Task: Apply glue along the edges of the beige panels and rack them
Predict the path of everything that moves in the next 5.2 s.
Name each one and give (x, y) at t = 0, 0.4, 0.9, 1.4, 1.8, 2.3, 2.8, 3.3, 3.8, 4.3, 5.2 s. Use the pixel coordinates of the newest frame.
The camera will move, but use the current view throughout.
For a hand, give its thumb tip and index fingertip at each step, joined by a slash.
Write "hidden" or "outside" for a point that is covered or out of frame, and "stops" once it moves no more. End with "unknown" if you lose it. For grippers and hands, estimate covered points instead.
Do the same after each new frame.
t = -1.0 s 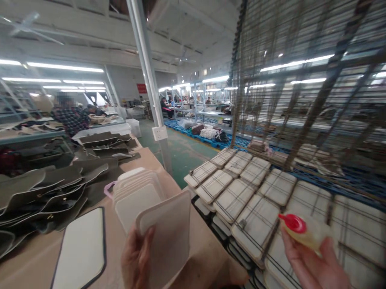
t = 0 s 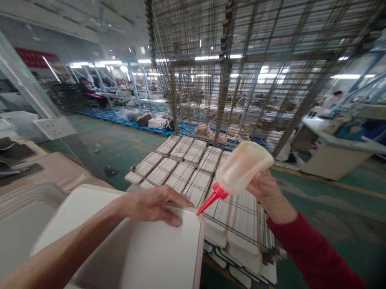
beige rounded panel: (130, 247) (128, 250) (115, 261) (110, 273) (106, 278) (108, 268) (112, 259) (120, 250) (133, 241) (123, 250) (135, 240)
glue bottle with red nozzle: (240, 170) (237, 170) (238, 177) (235, 177) (231, 185) (232, 192) (232, 193) (238, 191) (243, 181) (226, 167) (232, 171)
left hand: (183, 229)/(198, 222) (185, 234)/(198, 228) (176, 230)/(192, 220) (167, 220)/(181, 214) (161, 215)/(177, 207) (157, 208)/(171, 200) (153, 202)/(167, 195) (149, 192)/(162, 183) (147, 187)/(155, 177) (140, 195)/(152, 186) (139, 194)/(150, 181)
right hand: (255, 175)/(244, 161) (252, 174)/(243, 159) (251, 182)/(245, 164) (246, 185)/(248, 169) (244, 192)/(241, 177) (245, 199)/(239, 179) (244, 200)/(238, 171) (247, 196)/(244, 173) (253, 186)/(250, 164) (237, 171)/(230, 145) (237, 172)/(238, 164)

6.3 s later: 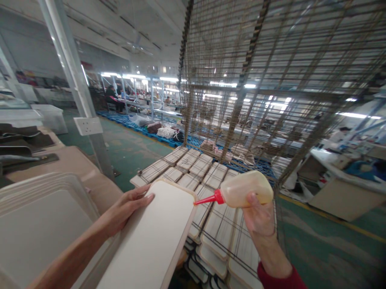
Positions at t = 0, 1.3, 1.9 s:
beige rounded panel: (152, 245) (151, 241) (152, 237)
glue bottle with red nozzle: (244, 190) (236, 195) (236, 199)
left hand: (157, 197)/(163, 188) (162, 187)/(164, 181) (164, 178)/(166, 176)
right hand: (250, 191)/(250, 180) (242, 198)/(243, 180) (240, 202)/(243, 189)

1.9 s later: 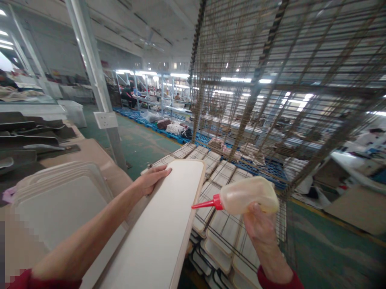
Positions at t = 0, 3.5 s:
beige rounded panel: (162, 225) (163, 198)
glue bottle with red nozzle: (246, 196) (247, 216)
left hand: (174, 172)/(175, 169) (152, 159)/(156, 158)
right hand: (251, 199)/(254, 186) (250, 223)/(254, 201)

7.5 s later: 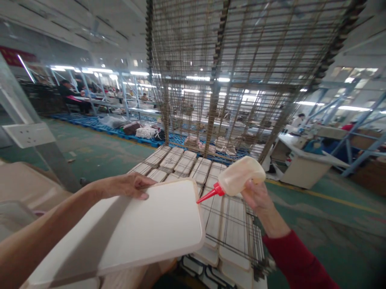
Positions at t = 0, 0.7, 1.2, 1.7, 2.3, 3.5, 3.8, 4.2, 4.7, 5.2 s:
beige rounded panel: (136, 226) (133, 230) (131, 229) (131, 229) (133, 227) (146, 233) (147, 234) (147, 236) (147, 233) (148, 231)
glue bottle with red nozzle: (239, 177) (243, 183) (245, 189) (248, 192) (252, 197) (237, 198) (232, 199) (227, 200) (222, 199) (218, 200)
left hand: (149, 200)/(166, 194) (148, 200)/(166, 195) (148, 198)/(164, 195) (146, 198)/(161, 196) (144, 198)/(161, 190) (145, 205)/(157, 195) (147, 205)/(156, 196) (147, 206)/(155, 198) (147, 201)/(154, 197) (146, 197)/(151, 195)
right hand: (247, 180)/(243, 169) (252, 188)/(247, 175) (255, 194)/(248, 173) (257, 198)/(249, 184) (256, 203)/(258, 186) (241, 201)/(246, 187) (237, 201)/(242, 189) (232, 202)/(235, 189) (226, 201)/(229, 188) (222, 202)/(225, 191)

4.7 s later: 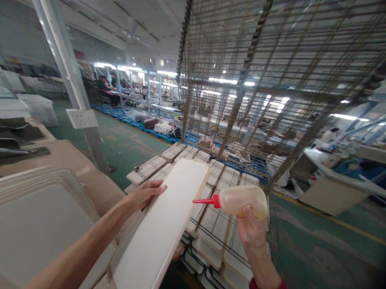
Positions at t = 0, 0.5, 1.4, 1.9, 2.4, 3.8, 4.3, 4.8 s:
beige rounded panel: (166, 217) (166, 216) (165, 208) (165, 202) (164, 196) (167, 201) (169, 205) (165, 206)
glue bottle with red nozzle: (240, 201) (236, 201) (232, 210) (228, 212) (225, 215) (212, 169) (225, 173) (201, 211)
left hand: (168, 189)/(173, 187) (168, 185)/(171, 185) (168, 178)/(168, 179) (166, 175)/(167, 175) (163, 172)/(163, 173) (167, 175)/(167, 170) (171, 181)/(172, 177) (166, 183)/(168, 176)
right hand: (245, 204)/(248, 192) (241, 204)/(243, 193) (236, 213)/(237, 195) (233, 216)/(235, 196) (229, 219)/(230, 199) (214, 172)/(220, 165) (229, 172)/(231, 168) (206, 208)/(213, 192)

